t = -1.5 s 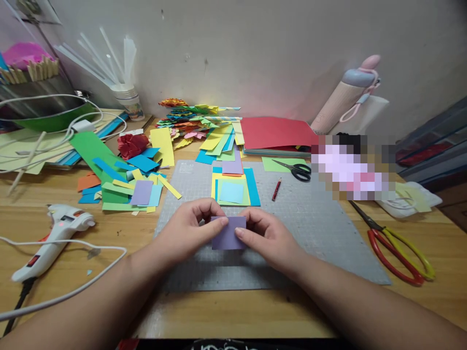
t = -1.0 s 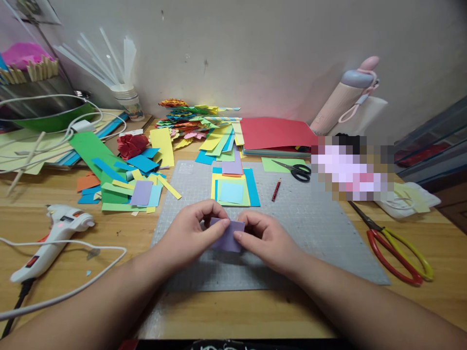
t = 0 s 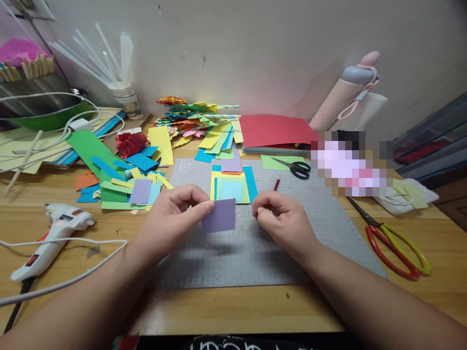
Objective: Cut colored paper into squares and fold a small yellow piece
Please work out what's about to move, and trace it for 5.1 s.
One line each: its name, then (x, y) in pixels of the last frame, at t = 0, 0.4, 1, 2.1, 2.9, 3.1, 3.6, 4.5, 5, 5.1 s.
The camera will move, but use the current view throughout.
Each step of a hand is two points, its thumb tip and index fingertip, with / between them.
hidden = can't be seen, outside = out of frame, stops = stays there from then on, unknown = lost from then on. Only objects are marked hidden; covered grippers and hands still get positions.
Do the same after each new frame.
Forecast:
purple paper square: (220, 216) (232, 223) (236, 239) (230, 238) (230, 241) (233, 240) (229, 231) (253, 226) (238, 235) (237, 234)
left hand: (217, 207)/(208, 217) (228, 216)/(219, 222) (234, 225)/(223, 227) (230, 217)/(227, 220) (229, 229)/(227, 235) (230, 237)/(228, 243) (224, 217)/(218, 226) (213, 224)/(212, 229) (228, 223)/(230, 225) (226, 220)/(226, 226)
right hand: (260, 215)/(259, 221) (240, 216)/(243, 223) (237, 225)/(243, 233) (242, 225)/(241, 225) (237, 230)/(238, 236) (240, 237)/(241, 245) (244, 218)/(243, 219) (257, 210)/(263, 222) (238, 220)/(241, 225) (236, 221)/(235, 224)

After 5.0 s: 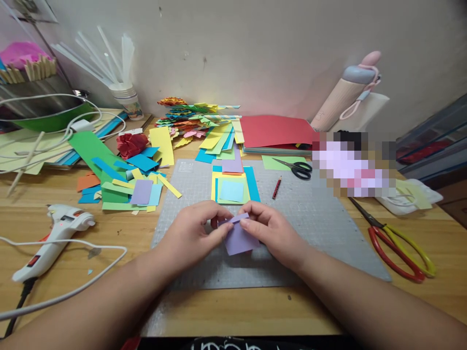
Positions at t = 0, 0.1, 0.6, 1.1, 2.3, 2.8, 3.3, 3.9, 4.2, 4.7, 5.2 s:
purple paper square: (240, 236) (238, 235) (246, 256) (242, 265) (242, 227) (244, 223) (247, 209) (245, 196) (261, 173) (235, 190) (235, 192)
narrow purple paper scrap: hidden hidden hidden hidden hidden hidden (220, 215) (159, 165) hidden hidden hidden
left hand: (230, 224)/(232, 226) (228, 221)/(228, 227) (236, 230)/(225, 247) (239, 236)/(227, 253) (230, 216)/(216, 233) (230, 216)/(217, 234) (222, 205)/(213, 224) (169, 177)/(163, 185) (164, 180)/(154, 184) (229, 210)/(229, 201) (226, 208)/(229, 201)
right hand: (239, 221)/(243, 226) (237, 222)/(237, 224) (234, 238)/(241, 246) (234, 245)/(250, 254) (241, 215)/(247, 226) (244, 210)/(250, 220) (250, 207)/(251, 217) (251, 196)/(257, 205) (269, 178)/(273, 191) (243, 195)/(252, 206) (248, 175)/(239, 166)

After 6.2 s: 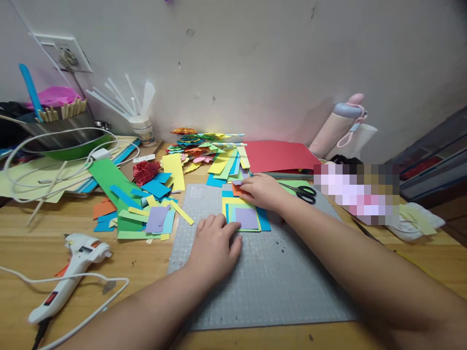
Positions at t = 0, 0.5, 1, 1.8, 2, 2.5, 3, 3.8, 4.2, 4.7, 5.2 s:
long orange paper strip: (238, 191) (240, 179) (243, 184) (244, 291) (236, 290) (236, 290) (236, 290) (236, 277) (223, 298) (230, 309) (230, 296)
short red pencil: (290, 218) (290, 218) (290, 218) (290, 218) (290, 218) (293, 228) (296, 236) (345, 272) (285, 322) (262, 285) (263, 273)
purple paper piece: (238, 182) (243, 173) (240, 175) (243, 186) stops
left hand: (238, 236)/(241, 226) (238, 236)/(241, 227) (238, 237)/(241, 227) (177, 291)/(185, 276) (186, 346)/(208, 322) (187, 345)/(198, 309) (185, 332)/(190, 301) (198, 317)/(186, 323) (222, 333)/(212, 302) outside/(171, 330) outside/(171, 330)
right hand: (240, 196)/(240, 193) (246, 178)/(244, 181) (248, 178)/(241, 180) (291, 280)/(278, 295) (299, 248)/(275, 246) (298, 225)/(291, 227) (306, 236)/(298, 237) (323, 254)/(323, 255) (262, 307)/(277, 311) (259, 279)/(266, 291) (264, 275)/(269, 282)

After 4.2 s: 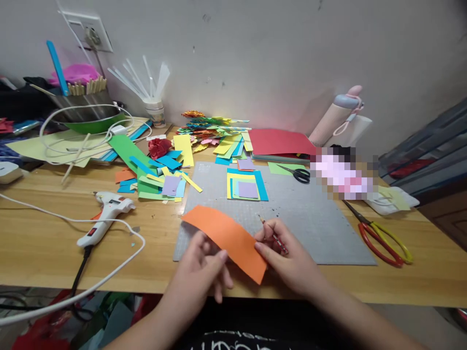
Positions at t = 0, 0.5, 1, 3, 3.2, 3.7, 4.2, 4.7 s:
long orange paper strip: (227, 236) (231, 247) (231, 240) (223, 241) stops
short red pencil: (274, 236) (259, 225) (262, 221) (263, 227) (263, 227) (266, 216) (213, 243) (213, 249)
left hand: (227, 248)/(218, 238) (177, 279)/(186, 257) (176, 272)/(185, 257) (178, 270)/(184, 254) (184, 275)/(190, 262) (191, 278)/(198, 254) (190, 274)/(200, 254) (186, 276)/(200, 260)
right hand: (257, 240)/(268, 243) (256, 228)/(261, 236) (259, 228)/(263, 233) (260, 233)/(263, 238) (261, 233)/(263, 239) (262, 221)/(256, 217) (212, 252)/(212, 254) (213, 259)/(214, 262)

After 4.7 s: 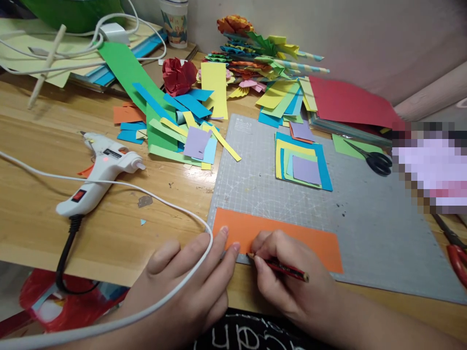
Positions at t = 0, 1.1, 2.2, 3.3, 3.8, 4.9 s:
long orange paper strip: (277, 233) (277, 233) (269, 244) (304, 206) (288, 190) (283, 195)
short red pencil: (281, 267) (286, 263) (300, 223) (368, 174) stops
left hand: (218, 280)/(235, 257) (218, 280)/(235, 257) (232, 269)/(239, 248) (310, 253)/(293, 262) (285, 205)/(268, 205) (268, 193)/(266, 191)
right hand: (259, 265)/(266, 276) (261, 261)/(268, 272) (280, 232)/(292, 224) (388, 180)/(372, 165) (321, 247)/(296, 237) (316, 250)/(286, 241)

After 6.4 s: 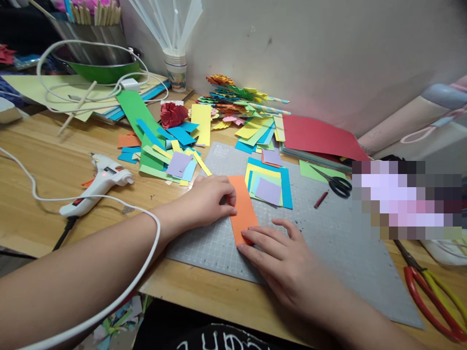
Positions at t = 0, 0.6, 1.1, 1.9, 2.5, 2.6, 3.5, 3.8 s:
long orange paper strip: (243, 210) (244, 210) (245, 213) (244, 213) (245, 205) (249, 225) (265, 227) (275, 287)
left hand: (237, 210)/(231, 206) (238, 217)/(230, 208) (238, 217)/(228, 209) (238, 216)/(228, 208) (258, 217)/(250, 215) (262, 233)/(257, 229) (247, 203)/(245, 217) (270, 222)/(259, 230)
right hand: (261, 259)/(240, 251) (246, 262)/(240, 255) (283, 256)/(271, 256) (280, 243)/(272, 258) (267, 236)/(256, 238) (274, 233)/(265, 240) (323, 223)/(324, 234) (292, 225)/(290, 240)

